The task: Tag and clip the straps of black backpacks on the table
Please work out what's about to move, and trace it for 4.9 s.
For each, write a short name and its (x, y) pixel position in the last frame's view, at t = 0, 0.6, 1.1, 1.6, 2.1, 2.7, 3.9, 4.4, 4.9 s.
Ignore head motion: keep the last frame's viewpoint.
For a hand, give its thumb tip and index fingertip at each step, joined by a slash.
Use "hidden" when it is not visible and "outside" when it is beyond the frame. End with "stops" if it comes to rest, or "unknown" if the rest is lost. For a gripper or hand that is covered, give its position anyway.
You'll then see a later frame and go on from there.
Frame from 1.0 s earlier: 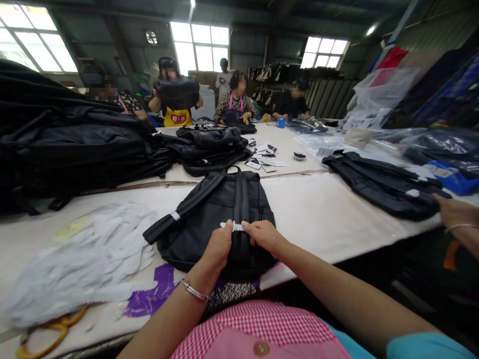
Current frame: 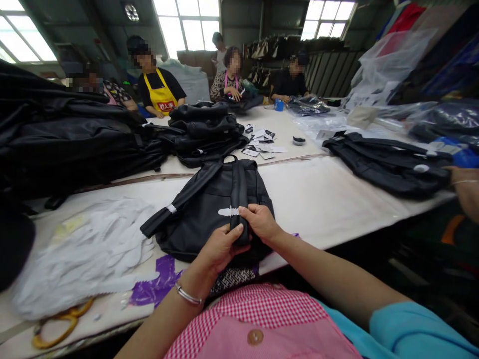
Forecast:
left hand: (243, 226)/(246, 228) (248, 229)/(246, 227) (242, 226)/(242, 226) (233, 221)/(239, 220) (236, 224)/(245, 221) (230, 217)/(239, 220) (241, 221)/(243, 224) (246, 219)/(245, 219) (245, 224)/(248, 227)

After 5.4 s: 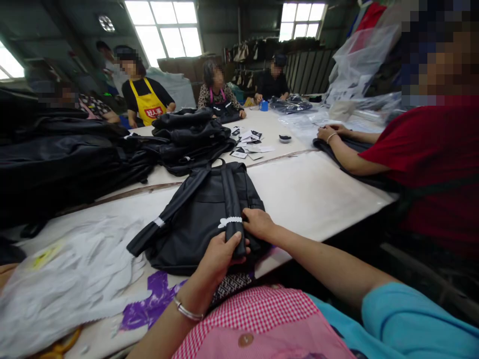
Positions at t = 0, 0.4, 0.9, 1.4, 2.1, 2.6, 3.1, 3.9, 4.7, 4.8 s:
black backpack: (208, 219) (211, 215) (204, 216) (209, 194) (208, 187) (205, 181) (185, 172) stops
black and white hang tags with string: hidden hidden hidden hidden (234, 148) (231, 143) (211, 146) (219, 153) stops
left hand: (242, 232)/(242, 236) (224, 232)/(222, 221) (236, 230)/(240, 217) (213, 164)/(209, 155) (212, 167)/(209, 161) (208, 163)/(205, 157) (204, 149)/(212, 149) (216, 149)/(222, 146) (221, 152)/(223, 153) (222, 152)/(223, 152)
right hand: (242, 222)/(244, 219) (253, 216)/(250, 214) (252, 203)/(248, 206) (227, 184)/(223, 176) (238, 143)/(238, 145) (234, 125)/(237, 128) (213, 120)/(216, 123) (211, 122)/(212, 126) (212, 114)/(215, 117) (213, 117)/(215, 120)

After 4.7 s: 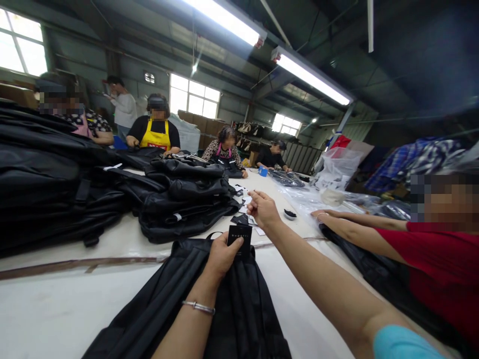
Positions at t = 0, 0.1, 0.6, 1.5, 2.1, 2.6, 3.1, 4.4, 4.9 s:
black and white hang tags with string: (239, 239) (242, 241) (247, 245) (237, 241) (240, 239) (237, 237) (256, 252) (264, 241) (240, 258)
left hand: (244, 239)/(243, 237) (247, 241)/(245, 238) (250, 247)/(249, 250) (240, 240)/(239, 241) (242, 240)/(242, 243) (240, 239)/(242, 240) (248, 244)/(245, 250) (214, 231)/(215, 238) (208, 231)/(209, 231)
right hand: (249, 191)/(249, 194) (248, 194)/(247, 196) (239, 203)/(239, 205) (238, 221)/(239, 234) (232, 227)/(238, 232) (229, 217)/(232, 224) (232, 218)/(233, 226) (228, 237)/(230, 242) unknown

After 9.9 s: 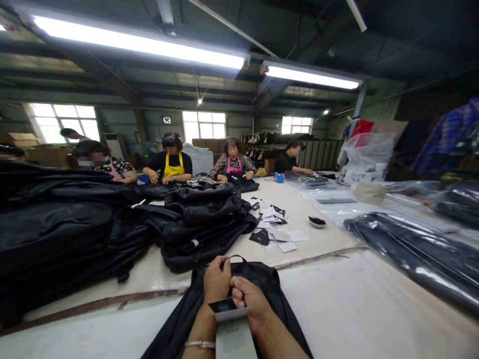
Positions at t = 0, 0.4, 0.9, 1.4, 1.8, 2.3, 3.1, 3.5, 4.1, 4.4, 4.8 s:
black backpack: (230, 327) (230, 327) (230, 327) (230, 327) (230, 327) (230, 327) outside outside outside outside (238, 349)
black and white hang tags with string: (232, 320) (232, 320) (232, 321) (232, 320) (232, 320) (234, 340) (231, 339) (232, 337) (232, 315) (234, 320) (235, 322)
left hand: (227, 261)/(230, 261) (228, 261)/(230, 261) (227, 261)/(230, 261) (227, 261)/(230, 261) (228, 261)/(230, 260) (225, 247)/(226, 249) (239, 271)/(244, 272) (233, 278)/(236, 283) (225, 257)/(226, 262) (221, 285)/(222, 289) (222, 287)/(226, 291)
right hand: (235, 280)/(234, 284) (234, 279)/(234, 284) (234, 280)/(234, 284) (234, 279)/(234, 283) (234, 279)/(235, 284) (239, 274)/(238, 278) (237, 282)/(238, 281) (237, 285)/(239, 282) (241, 297)/(237, 276) (238, 296)/(232, 278) (235, 287)/(233, 279)

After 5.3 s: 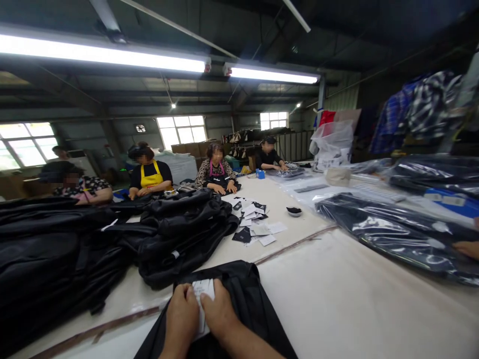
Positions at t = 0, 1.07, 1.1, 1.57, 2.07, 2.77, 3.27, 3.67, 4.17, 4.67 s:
black backpack: (217, 329) outside stops
black and white hang tags with string: (203, 302) (202, 307) (202, 308) (206, 299) (197, 313) (204, 288) (201, 288) (188, 239) (206, 267) (197, 283)
left hand: (189, 288)/(193, 289) (176, 280)/(178, 280) (176, 281)/(177, 280) (184, 281)/(182, 289) (180, 289)/(181, 292) (204, 339)/(208, 322) (193, 288)/(193, 293) (181, 234)/(180, 236) (195, 265)/(190, 264) outside
right hand: (204, 298)/(204, 290) (205, 297)/(202, 297) (205, 296)/(202, 298) (208, 291)/(204, 291) (198, 305)/(195, 297) (208, 284)/(207, 279) (212, 279)/(211, 282) (217, 277)/(215, 271) (219, 275)/(218, 273) (232, 259)/(228, 260)

